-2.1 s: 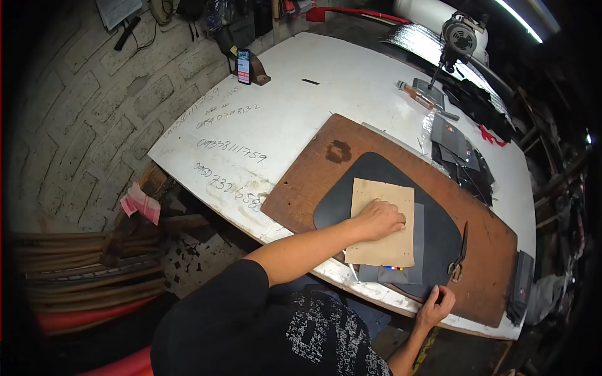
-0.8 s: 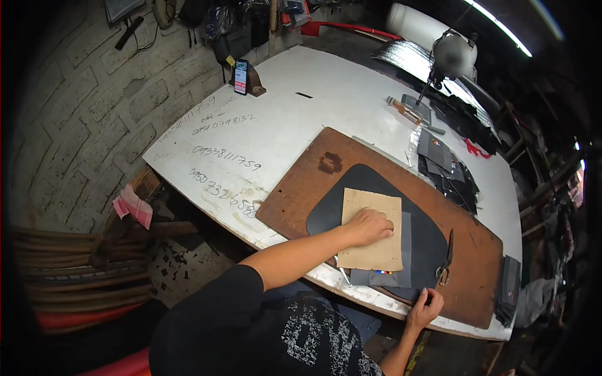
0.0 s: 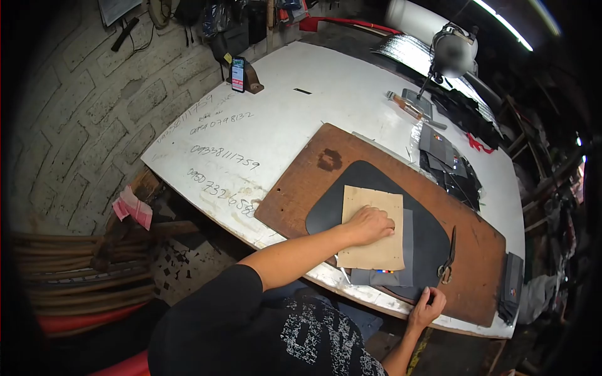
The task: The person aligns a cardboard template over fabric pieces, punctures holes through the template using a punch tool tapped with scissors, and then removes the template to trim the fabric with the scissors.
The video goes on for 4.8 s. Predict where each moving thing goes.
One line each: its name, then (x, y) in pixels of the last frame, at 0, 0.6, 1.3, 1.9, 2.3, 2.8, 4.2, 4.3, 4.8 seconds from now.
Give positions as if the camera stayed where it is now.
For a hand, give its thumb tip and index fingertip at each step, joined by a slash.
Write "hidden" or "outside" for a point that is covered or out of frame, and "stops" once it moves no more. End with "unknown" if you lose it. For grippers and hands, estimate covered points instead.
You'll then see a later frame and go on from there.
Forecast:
tan cardboard template: (372, 230) (372, 230) (372, 234) (371, 226) (379, 225) (388, 241) (403, 215) (406, 215) (401, 228)
gray fabric piece with clear plastic: (407, 255) (407, 255) (407, 256) (405, 246) (414, 243) (433, 241) (383, 243) (384, 242) (384, 253)
right hand: (428, 289)/(430, 290) (427, 289)/(430, 290) (428, 288)/(431, 289) (401, 278)/(415, 268) (409, 253)/(419, 245) (406, 266)/(415, 254) (419, 243)/(429, 232) (420, 243)/(428, 235) (421, 252)/(425, 246)

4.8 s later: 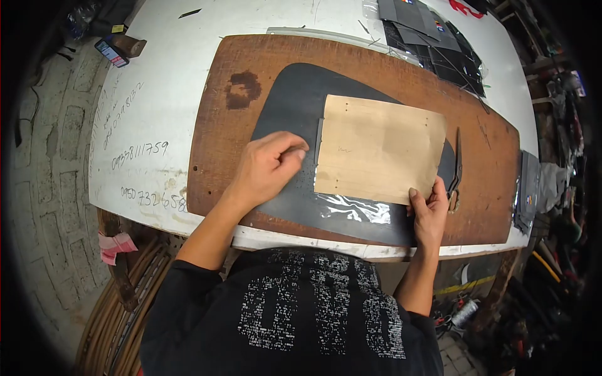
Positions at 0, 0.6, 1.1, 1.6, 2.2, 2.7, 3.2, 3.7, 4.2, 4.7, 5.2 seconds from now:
metal nail punch: hidden hidden hidden hidden hidden hidden (299, 135) (302, 128) (324, 146) (333, 158) (333, 159)
left hand: (302, 152)/(302, 144) (317, 183)/(319, 152) (318, 184)/(319, 152) (318, 187)/(321, 153) (317, 187)/(321, 153) (318, 186)/(322, 153) (305, 145)/(315, 137) (308, 137)/(310, 128) (327, 147)/(328, 139) (340, 163)/(337, 153) (339, 162)/(337, 154)
right hand: (413, 187)/(418, 175) (410, 185)/(416, 173) (411, 185)/(416, 173) (409, 187)/(427, 168) (405, 190)/(427, 167) (382, 198)/(390, 177) (340, 213)/(338, 198) (339, 206)/(339, 189) (339, 201)/(340, 184) stops

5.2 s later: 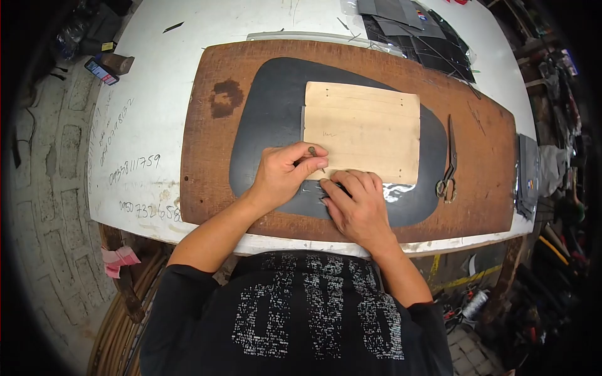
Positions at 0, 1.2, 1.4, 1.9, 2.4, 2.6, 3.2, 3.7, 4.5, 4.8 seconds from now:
large metal scissors: (451, 164) (454, 161) (455, 166) (461, 178) (450, 164) (408, 156) (322, 162) (332, 160) (351, 133) (350, 133)
metal nail punch: (317, 159) (332, 165) (333, 166) (333, 165) (336, 164) (335, 166) (334, 167) (333, 168) (317, 149) (319, 150)
left hand: (323, 161)/(321, 153) (333, 177)/(325, 170) (333, 177)/(326, 171) (334, 177)/(324, 171) (334, 177)/(324, 171) (334, 179)/(329, 169) (333, 176)/(329, 170) (334, 176)/(326, 169) (323, 160)/(319, 156) (324, 161)/(318, 157)
right hand: (329, 201)/(327, 183) (444, 185)/(468, 170) (447, 191)/(467, 171) (480, 195)/(466, 174) (466, 188)/(449, 161) (401, 191)/(412, 154) (341, 204)/(340, 156) (349, 193)/(351, 149) (345, 169)/(362, 132) (345, 169)/(362, 133)

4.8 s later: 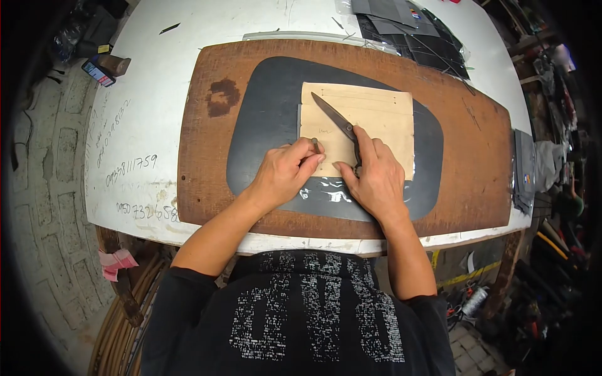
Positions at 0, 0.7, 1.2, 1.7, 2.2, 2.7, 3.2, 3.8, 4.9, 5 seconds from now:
large metal scissors: (346, 129) (347, 129) (317, 143) (323, 136) (444, 138) (462, 162) stops
metal nail punch: (316, 147) (317, 146) (323, 150) (328, 154) (329, 152) (322, 156) stops
right hand: (342, 165)/(358, 129) (343, 166)/(358, 129) (338, 186)/(337, 142) (343, 182)/(335, 132) (436, 158)/(451, 136) (423, 166)/(429, 165) (408, 166)/(412, 164) (403, 167)/(411, 164) (403, 170)/(414, 163) (404, 169)/(416, 160)

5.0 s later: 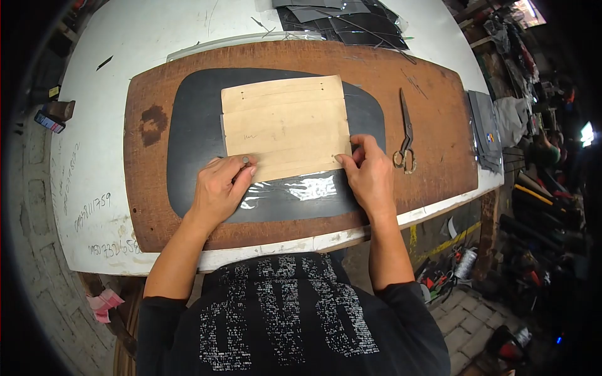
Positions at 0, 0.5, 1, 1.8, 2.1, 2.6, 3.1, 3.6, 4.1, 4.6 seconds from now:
large metal scissors: (407, 135) (407, 135) (407, 135) (407, 135) (407, 135) (407, 135) (408, 133) (374, 148) (383, 151) (377, 133)
metal nail punch: (246, 164) (245, 161) (246, 161) (334, 140) (333, 144) (336, 146) (340, 155) (341, 157) (344, 156) (339, 152)
left hand: (253, 169)/(249, 165) (253, 167)/(250, 165) (253, 167)/(249, 166) (335, 152)/(329, 147) (335, 155)/(327, 150) (338, 158)/(332, 152) (336, 162)/(333, 158) (337, 165)/(334, 159) (337, 165)/(333, 158) (335, 159)/(334, 155)
right hand: (343, 156)/(353, 144) (335, 191)/(338, 173) (332, 194)/(338, 170) (330, 194)/(336, 171) (330, 194)/(336, 171) (330, 195)/(337, 171) (390, 160)/(414, 140) (365, 193)/(388, 145) (359, 208)/(392, 151) (366, 174)/(382, 140)

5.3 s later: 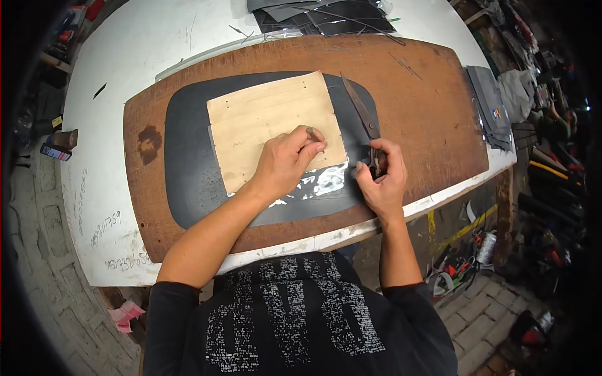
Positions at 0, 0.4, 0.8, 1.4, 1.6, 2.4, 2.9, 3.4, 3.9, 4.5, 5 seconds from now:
tan cardboard template: (275, 130) (275, 130) (275, 130) (275, 130) (275, 130) (274, 126) (275, 182) (279, 185) (244, 126) (259, 152) (243, 156)
gray fabric piece with clear plastic: (312, 186) (312, 186) (312, 186) (312, 186) (312, 186) (285, 198) (336, 190) (337, 206) (243, 184) (268, 211) (284, 217)
large metal scissors: (371, 131) (365, 129) (334, 132) (332, 132) (349, 130) (387, 117) stops
metal nail punch: (313, 135) (317, 138) (326, 148) (328, 145) (325, 149) (327, 148) (321, 142) (368, 123) (360, 117) (372, 156) (321, 150)
dark rounded rubber mat: (270, 148) (270, 148) (270, 148) (270, 148) (270, 148) (270, 148) (270, 148) (270, 148) (260, 153) (280, 178) (254, 182)
left hand: (318, 145)/(316, 141) (320, 148)/(317, 144) (326, 155)/(322, 150) (327, 156)/(322, 149) (325, 156)/(321, 149) (310, 134)/(330, 124) (285, 127)/(284, 115) (303, 150)/(308, 123) (206, 104)/(191, 82) (214, 138)/(197, 109) (298, 198)/(286, 172)
right hand: (362, 166)/(371, 145) (361, 166)/(374, 134) (345, 185)/(350, 143) (345, 184)/(356, 137) (355, 170)/(360, 132) (331, 163)/(337, 147) (352, 159)/(354, 154) (346, 129)/(350, 126) (351, 118)/(348, 130) (372, 149)/(369, 159) (318, 149)/(323, 157)

